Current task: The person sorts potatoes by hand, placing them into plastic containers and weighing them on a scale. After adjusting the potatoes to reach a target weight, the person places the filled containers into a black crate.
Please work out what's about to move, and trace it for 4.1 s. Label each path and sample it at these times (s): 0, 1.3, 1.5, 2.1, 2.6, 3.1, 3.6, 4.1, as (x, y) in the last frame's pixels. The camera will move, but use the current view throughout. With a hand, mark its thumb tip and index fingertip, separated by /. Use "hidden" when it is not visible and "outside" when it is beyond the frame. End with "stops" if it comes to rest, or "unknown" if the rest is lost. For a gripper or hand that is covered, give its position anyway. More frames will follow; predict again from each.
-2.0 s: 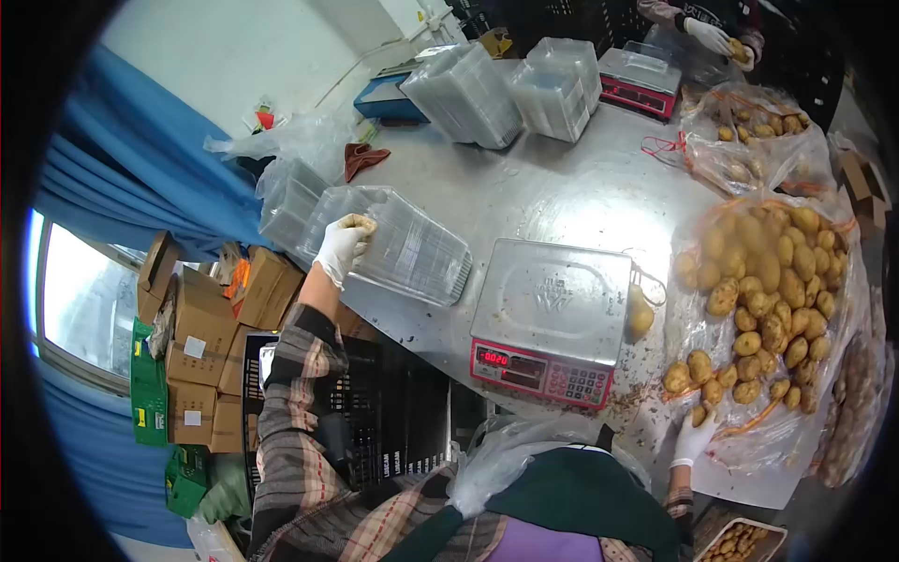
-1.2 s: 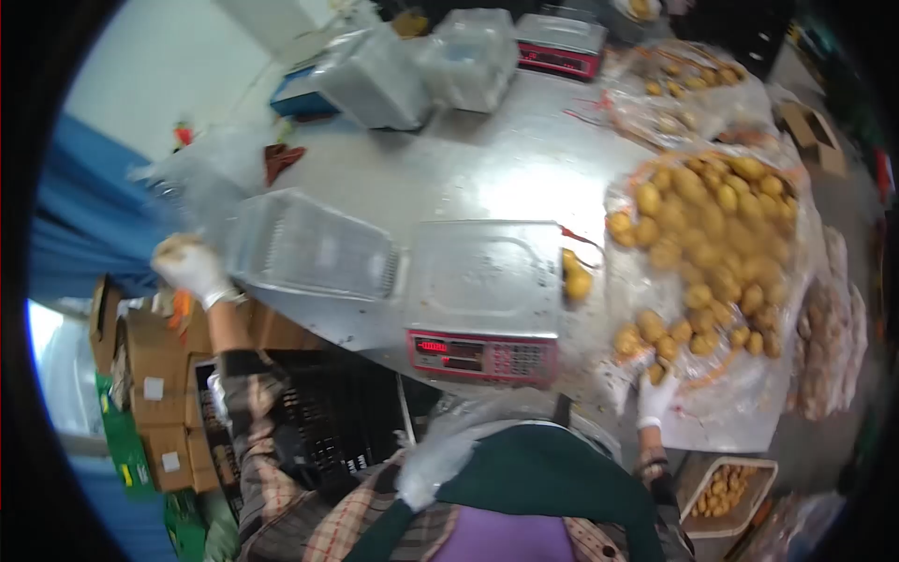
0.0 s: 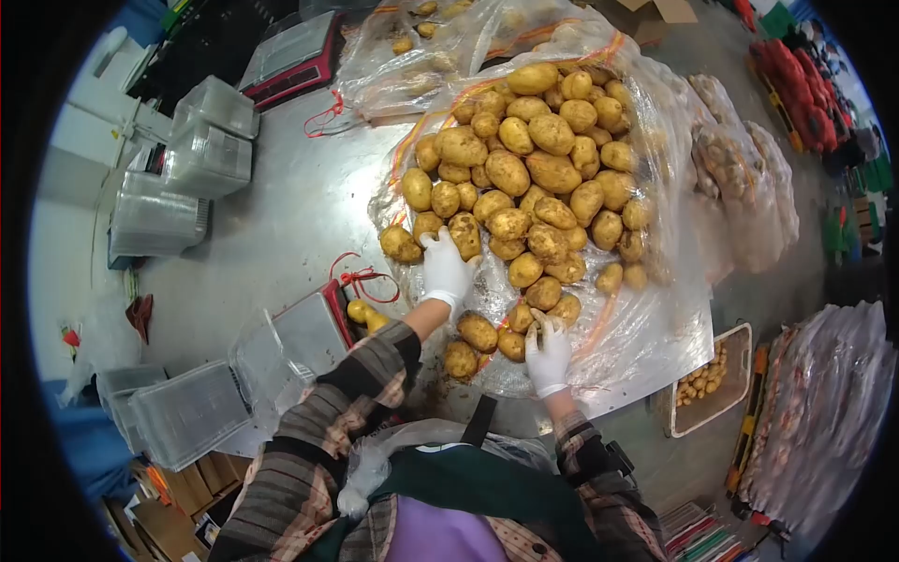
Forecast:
clear plastic clamshell container: (285, 360) (285, 360) (285, 360) (285, 360) (285, 360) (285, 360) (285, 360) (285, 390)
speckled oval potato: (465, 235) (504, 208) (512, 173) (475, 204) (408, 373) (292, 425) (274, 417) (274, 417)
large oblong potato: (553, 171) (553, 171) (553, 172) (533, 172) (511, 321) (336, 398) (289, 405) (289, 405)
left hand: (475, 258)/(445, 233) (511, 215)/(506, 181) (517, 186)/(494, 153) (479, 214)/(470, 176) (389, 337)/(401, 332) (285, 430)/(273, 411) (241, 461)/(227, 450) (269, 466)/(280, 452)
right hand: (532, 329)/(536, 310) (609, 221)/(617, 205) (564, 175)/(593, 166) (529, 185)/(539, 166) (557, 301)/(472, 321) (325, 415)/(325, 376) (323, 384)/(316, 364) (246, 353)/(244, 327)

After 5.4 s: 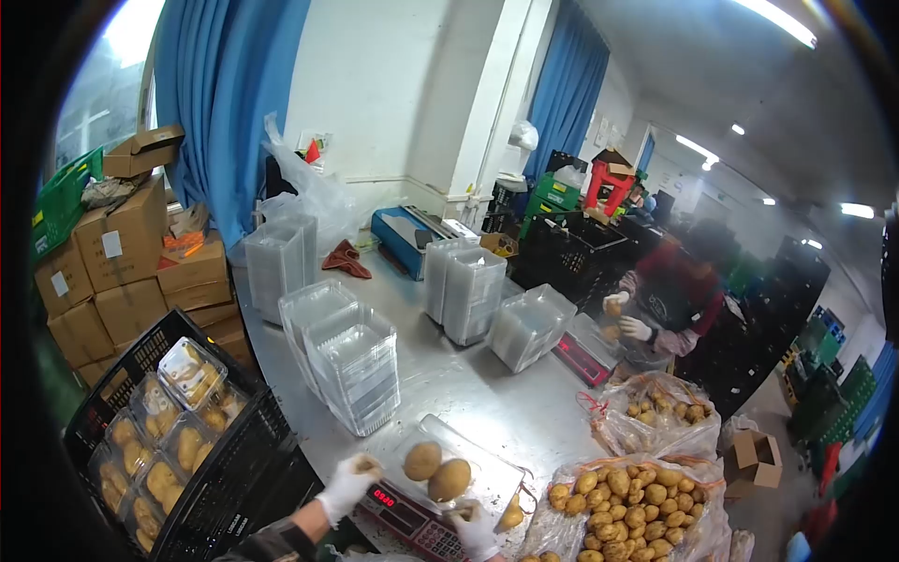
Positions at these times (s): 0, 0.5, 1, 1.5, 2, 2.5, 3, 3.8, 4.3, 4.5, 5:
clear plastic clamshell container: (447, 466) (193, 401) (173, 420) hidden hidden hidden hidden hidden hidden hidden hidden
clear plastic clamshell container: hidden hidden hidden (336, 343) (336, 295) (448, 469) stops
speckled oval potato: (421, 461) (174, 398) hidden hidden hidden hidden hidden hidden hidden hidden hidden
large oblong potato: (449, 479) (218, 427) hidden hidden hidden hidden hidden hidden hidden hidden hidden
large oval yellow potato: hidden hidden hidden hidden hidden hidden hidden (581, 536) outside stops
large round brownish potato: hidden hidden hidden hidden hidden (665, 543) (664, 542) (596, 533) (546, 547) (540, 549) (546, 544)
left hand: (380, 474)/(380, 468) (141, 392)/(152, 387) (161, 366)/(145, 344) (353, 346)/(349, 342) (352, 345)/(351, 337) (485, 495)/(499, 482) (618, 493)/(635, 478) (606, 530)/(618, 508) (555, 548)/(555, 534) (549, 552)/(549, 536) (544, 538)/(546, 540)
right hand: (449, 513)/(457, 507) (313, 498)/(309, 466) (420, 512)/(415, 506) (460, 543)/(457, 537) (527, 558)/(525, 551) (660, 548)/(670, 544) (656, 542)/(677, 546) (620, 529)/(592, 526) (558, 548)/(552, 551) (554, 552)/(548, 551) (565, 551)/(561, 548)

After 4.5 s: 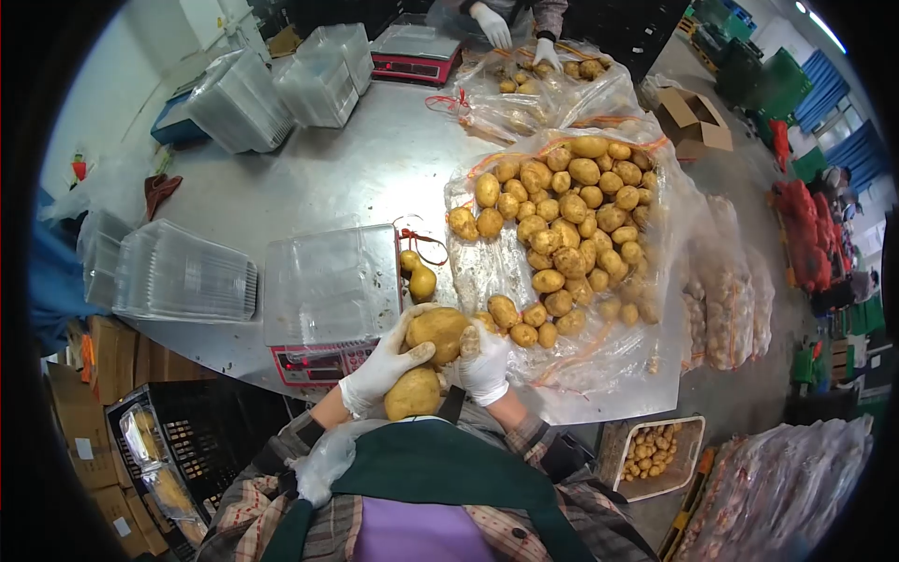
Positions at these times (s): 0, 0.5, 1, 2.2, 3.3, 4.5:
large oval yellow potato: (413, 395) (411, 390) (448, 395) (318, 332) (312, 326) (317, 305)
large round brownish potato: (437, 336) (436, 327) (588, 360) hidden hidden hidden
small yellow potato: hidden hidden hidden hidden (572, 295) (393, 328)
left hand: (435, 345)/(438, 310) (412, 329)/(436, 318) (473, 351)/(486, 339) (299, 304)/(312, 298) (291, 297)/(308, 291) (319, 310)/(311, 285)
right hand: (460, 328)/(460, 323) (470, 323)/(468, 317) (613, 360)/(594, 345) (557, 224)/(569, 225) (580, 273)/(569, 272) (388, 283)/(366, 289)

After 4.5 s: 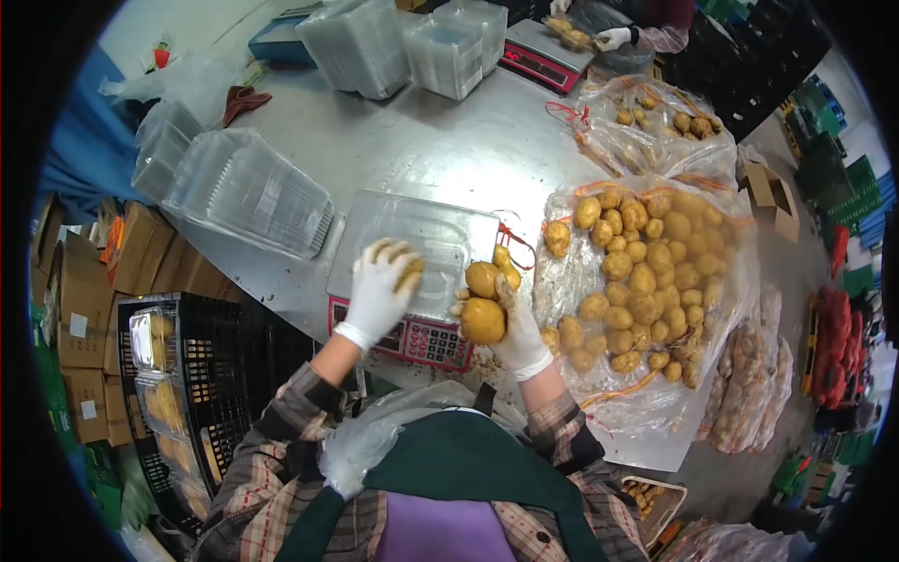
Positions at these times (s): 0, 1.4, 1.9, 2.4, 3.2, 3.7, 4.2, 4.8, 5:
clear plastic clamshell container: (414, 264) (414, 264) (414, 264) (414, 264) (411, 282) (403, 281) (407, 277) (425, 255) (427, 252)
large oval yellow potato: (409, 273) (413, 292) stops
small yellow potato: (482, 320) (385, 267) stops
small round potato: (483, 278) (446, 302) stops
medium golden potato: hidden hidden (520, 302) (444, 266) (444, 266) (444, 266) (444, 266) (445, 266) (435, 262)
left hand: (412, 279)/(414, 251) (378, 275)/(374, 257) (378, 277)/(370, 271) (273, 299)/(273, 305) (344, 296)/(360, 298) (335, 284)/(341, 272) (335, 291)/(338, 277) (452, 277)/(440, 248) (442, 269)/(434, 240)
right hand: (503, 278)/(474, 276) (571, 363)/(587, 352) (520, 301)/(521, 284) (510, 274)/(519, 256) (465, 265)/(477, 239) (482, 289)/(482, 272) (472, 285)/(468, 265) (468, 279)/(474, 256) (469, 274)/(475, 253)

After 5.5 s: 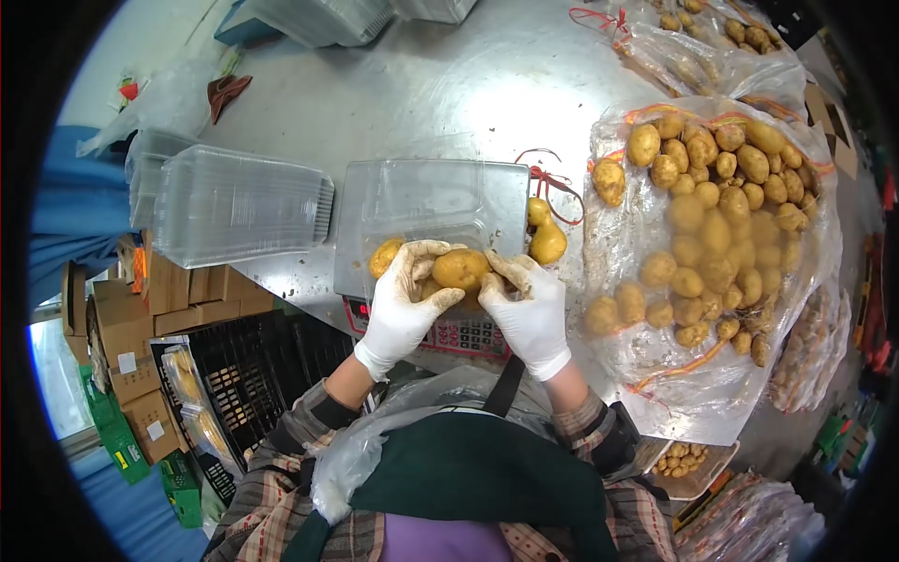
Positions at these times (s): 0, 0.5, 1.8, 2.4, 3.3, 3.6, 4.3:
clear plastic clamshell container: (426, 239) (426, 239) (417, 269) (397, 296) (206, 368) (194, 473) hidden
large oval yellow potato: (427, 285) (427, 285) (427, 285) (427, 285) (223, 372) (188, 490) hidden
small yellow potato: (388, 259) (395, 256) (390, 258) (390, 258) (194, 309) (164, 465) hidden
small round potato: (469, 293) (469, 293) (469, 293) (395, 323) (252, 380) (206, 506) hidden
medium golden potato: (459, 270) (468, 255) (468, 255) (468, 255) (251, 317) (194, 482) hidden
left hand: (460, 294)/(448, 249) (408, 251)/(411, 216) (351, 290)/(363, 263) (331, 304)/(361, 299) (198, 394)/(189, 381) (177, 499)/(168, 486) (140, 351)/(131, 336)
right hand: (490, 279)/(491, 258) (591, 258)/(601, 236) (495, 227)/(504, 206) (455, 322)/(459, 273) (346, 392)/(336, 360) (376, 355)/(377, 340) (427, 355)/(424, 339)

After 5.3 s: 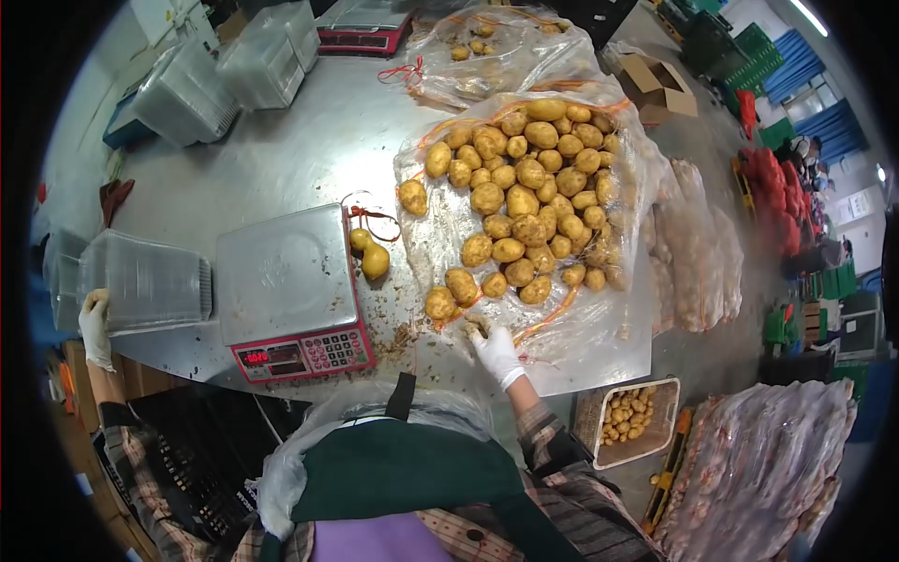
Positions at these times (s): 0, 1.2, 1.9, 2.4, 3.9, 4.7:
clear plastic clamshell container: (129, 281) (135, 278) (282, 268) (278, 278) stops
large long yellow potato: (523, 202) (523, 202) (533, 172) (472, 269) (346, 327) (260, 384)
round speckled potato: hidden hidden hidden (501, 182) (478, 230) (320, 335)
left hand: (103, 292)/(105, 290) (172, 309)/(166, 306) (372, 285)/(378, 267) (468, 297)/(456, 253) (323, 297)/(363, 288) (238, 357)/(267, 330)
right hand: (469, 327)/(468, 319) (691, 361)/(688, 346) (507, 208)/(538, 194) (476, 263)/(477, 236) (517, 216)/(474, 197) (305, 367)/(295, 302)

